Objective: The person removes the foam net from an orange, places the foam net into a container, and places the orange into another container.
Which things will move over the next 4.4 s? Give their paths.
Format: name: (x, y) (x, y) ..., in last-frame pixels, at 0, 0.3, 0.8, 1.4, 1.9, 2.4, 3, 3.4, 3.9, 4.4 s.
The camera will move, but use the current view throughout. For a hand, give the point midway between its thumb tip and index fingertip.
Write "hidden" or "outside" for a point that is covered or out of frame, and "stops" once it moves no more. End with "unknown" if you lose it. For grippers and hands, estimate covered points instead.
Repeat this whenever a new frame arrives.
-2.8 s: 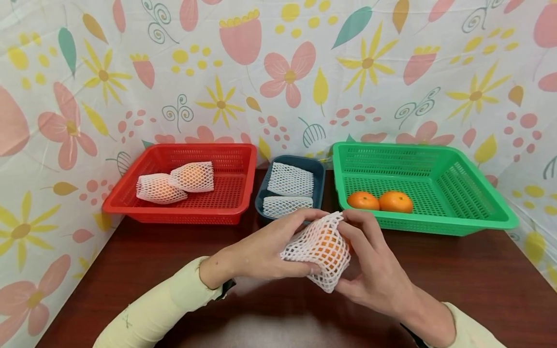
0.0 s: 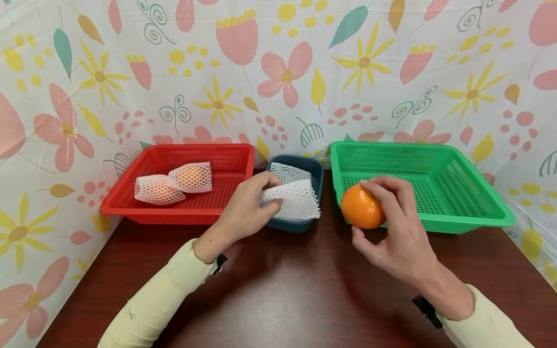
orange: (362, 207) (370, 199) (384, 187) (394, 184) (396, 185) (398, 186) (400, 189) (402, 188) (408, 187) (413, 186)
white foam net: (293, 199) (290, 193) (289, 182) (288, 176) (287, 175) (293, 178) (295, 183) (297, 187) (300, 192) (299, 198)
left hand: (290, 196) (287, 189) (288, 180) (287, 173) (287, 173) (291, 175) (293, 180) (296, 185) (300, 192) (307, 196)
right hand: (368, 206) (374, 200) (389, 185) (399, 179) (402, 181) (403, 182) (406, 186) (409, 186) (415, 183) (420, 182)

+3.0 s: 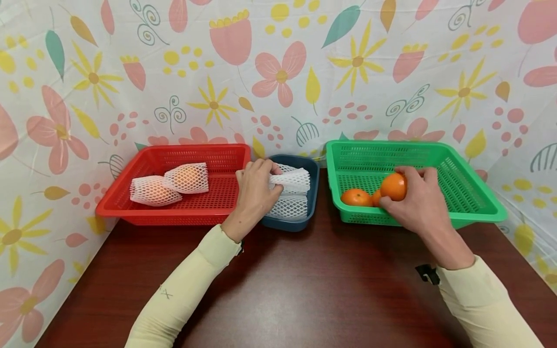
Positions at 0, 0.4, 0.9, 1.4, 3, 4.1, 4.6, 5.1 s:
orange: (394, 187) (398, 186) (403, 185) (408, 183) (419, 191) hidden hidden hidden
white foam net: (291, 182) (293, 186) (295, 191) (295, 197) (294, 198) (286, 198) stops
left hand: (288, 179) (291, 185) (296, 191) (303, 195) (298, 188) (290, 184) (275, 175) (247, 169)
right hand: (400, 184) (403, 183) (409, 181) (414, 179) (428, 188) unknown

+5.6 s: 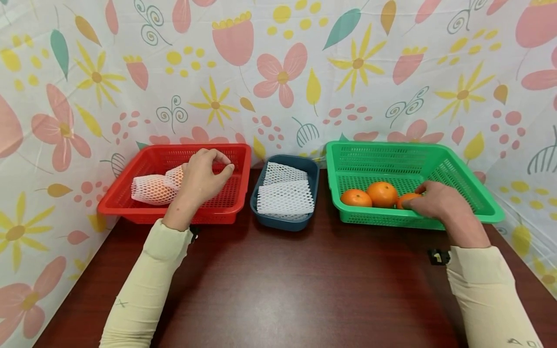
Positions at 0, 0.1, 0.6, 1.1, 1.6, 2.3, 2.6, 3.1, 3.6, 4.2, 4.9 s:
orange: (178, 177) (178, 177) hidden hidden hidden hidden hidden (194, 176) (194, 177) (193, 182) (194, 183)
white foam net: (176, 177) (176, 177) (176, 177) (176, 177) (176, 177) (176, 177) (176, 177) (198, 173) (198, 175) (198, 180) (202, 182)
left hand: (240, 167) (238, 166) (230, 168) (224, 168) (220, 168) (217, 171) (214, 172) (209, 174) (208, 176) (207, 180) (206, 184)
right hand: (422, 198) (423, 198) (425, 193) (420, 191) (412, 187) (389, 188) (382, 193) (376, 197) (374, 199) (370, 201) (364, 207)

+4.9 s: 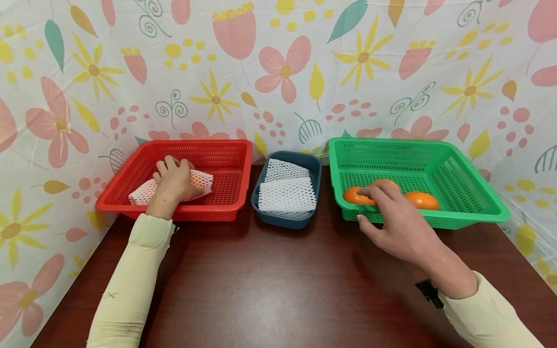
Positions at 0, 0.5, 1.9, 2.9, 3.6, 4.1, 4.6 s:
orange: (194, 181) (195, 183) (199, 168) (211, 161) (225, 166) (239, 175) (251, 183)
white foam net: (201, 182) (202, 184) (207, 168) (218, 161) (234, 167) (245, 176) (257, 184)
left hand: (207, 181) (209, 182) (213, 165) (226, 160) (242, 166) (255, 175) (267, 183)
right hand: (367, 206) (359, 213) (353, 218) stops

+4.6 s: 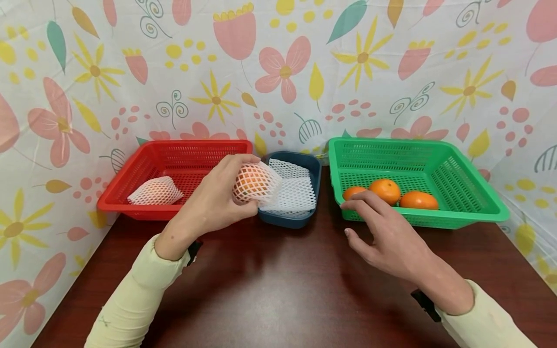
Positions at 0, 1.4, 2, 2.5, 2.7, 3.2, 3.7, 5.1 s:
orange: (251, 183) (281, 213) (289, 221) (294, 227) (296, 229) (300, 235) (301, 239) (319, 250)
white foam net: (257, 184) (290, 215) (296, 223) (302, 229) (304, 231) (306, 236) (306, 240) (310, 241)
left hand: (267, 183) (300, 213) (307, 219) (311, 226) (312, 228) (316, 234) (317, 238) (324, 239)
right hand: (353, 221) (346, 225) (337, 238) (336, 238) (337, 238) (335, 241) (331, 249) (332, 258)

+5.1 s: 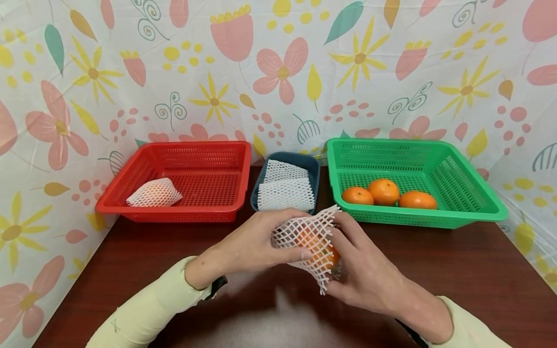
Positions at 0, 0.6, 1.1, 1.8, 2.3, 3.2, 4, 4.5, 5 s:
orange: (318, 250) (323, 252) (326, 249) (329, 242) (330, 233) (345, 217) (362, 198) (373, 188) (382, 179)
white foam net: (309, 242) (306, 238) (302, 231) (297, 223) (291, 212) (285, 199) (286, 181) (285, 173) (291, 169)
left hand: (322, 239) (312, 234) (303, 226) (297, 220) (288, 206) (279, 193) (280, 178) (280, 170) (286, 166)
right hand: (331, 259) (333, 255) (334, 250) (336, 243) (338, 234) (353, 218) (369, 201) (381, 189) (389, 180)

